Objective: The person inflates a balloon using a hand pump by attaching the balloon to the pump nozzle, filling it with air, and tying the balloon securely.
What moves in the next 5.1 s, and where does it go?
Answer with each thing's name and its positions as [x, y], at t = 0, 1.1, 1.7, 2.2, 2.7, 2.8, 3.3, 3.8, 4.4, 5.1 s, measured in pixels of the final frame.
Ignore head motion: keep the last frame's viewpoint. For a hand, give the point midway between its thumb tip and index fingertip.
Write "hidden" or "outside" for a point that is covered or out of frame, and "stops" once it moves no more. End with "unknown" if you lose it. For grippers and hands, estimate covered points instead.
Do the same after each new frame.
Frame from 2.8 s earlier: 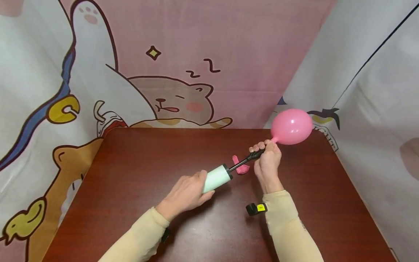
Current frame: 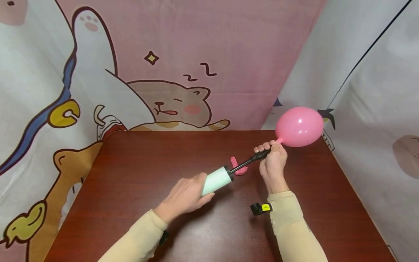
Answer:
inflated pink balloon: [299, 127] [298, 125] [276, 134] [309, 126] [278, 133] [277, 132] [313, 126] [282, 129] [305, 122] [292, 123]
right hand: [277, 142] [276, 141] [259, 149] [284, 142] [260, 149] [259, 150] [288, 140] [264, 147] [283, 141] [272, 143]

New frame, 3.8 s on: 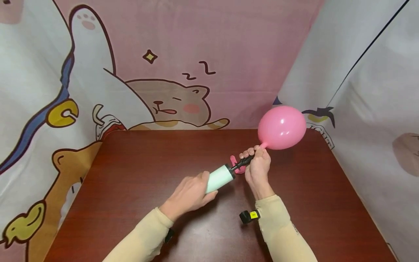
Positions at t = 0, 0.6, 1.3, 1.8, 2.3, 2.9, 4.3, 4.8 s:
mint green hand pump with black nozzle: [221, 177] [213, 181] [219, 177] [217, 179] [220, 178] [219, 179] [218, 185] [215, 194]
inflated pink balloon: [282, 127] [305, 121] [291, 121] [300, 127] [295, 124] [288, 128] [265, 132] [285, 125]
left hand: [215, 188] [207, 191] [213, 189] [211, 189] [213, 189] [213, 190] [226, 181] [222, 191]
right hand: [264, 146] [282, 139] [271, 142] [275, 143] [272, 144] [265, 146] [248, 151] [265, 147]

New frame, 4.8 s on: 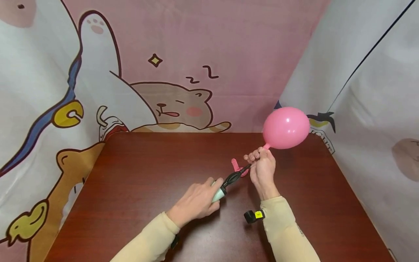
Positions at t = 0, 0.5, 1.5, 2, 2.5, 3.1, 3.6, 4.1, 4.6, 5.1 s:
mint green hand pump with black nozzle: [217, 196] [208, 194] [179, 182] [175, 178] [172, 176] stops
inflated pink balloon: [286, 128] [282, 127] [264, 129] [261, 132] [257, 136] [253, 138] [241, 137] [223, 137] [220, 137] [210, 135]
left hand: [223, 193] [214, 191] [189, 174] [183, 171] [181, 167] [183, 160] [210, 161] [227, 161] [232, 161] [226, 157]
right hand: [266, 150] [268, 151] [263, 155] [260, 158] [258, 162] [253, 164] [244, 164] [235, 165] [228, 168] [224, 173]

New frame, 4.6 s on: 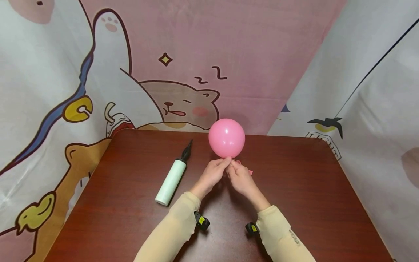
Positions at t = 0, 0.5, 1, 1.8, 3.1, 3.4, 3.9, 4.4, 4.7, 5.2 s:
inflated pink balloon: [227, 138] [217, 136] [218, 133] [235, 138] [235, 137] [229, 139] [224, 142] [228, 138] [234, 134] [237, 134]
left hand: [237, 162] [232, 158] [225, 159] [234, 169] [224, 171] [224, 169] [220, 167] [229, 167] [234, 170] [234, 165]
right hand: [233, 169] [229, 174] [230, 170] [235, 158] [242, 156] [238, 158] [231, 162] [232, 158] [233, 152] [233, 151]

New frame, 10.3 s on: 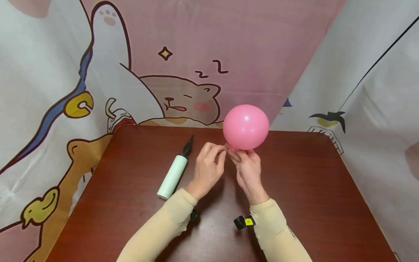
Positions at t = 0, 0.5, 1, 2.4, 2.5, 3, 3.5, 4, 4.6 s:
inflated pink balloon: [245, 127] [242, 128] [243, 130] [237, 131] [236, 131] [238, 134] [237, 133] [233, 133] [229, 132]
left hand: [231, 151] [232, 153] [232, 152] [231, 153] [230, 152] [228, 153] [233, 155] [224, 153] [216, 149]
right hand: [240, 146] [237, 146] [238, 147] [233, 151] [232, 151] [233, 154] [233, 153] [228, 154] [228, 153]

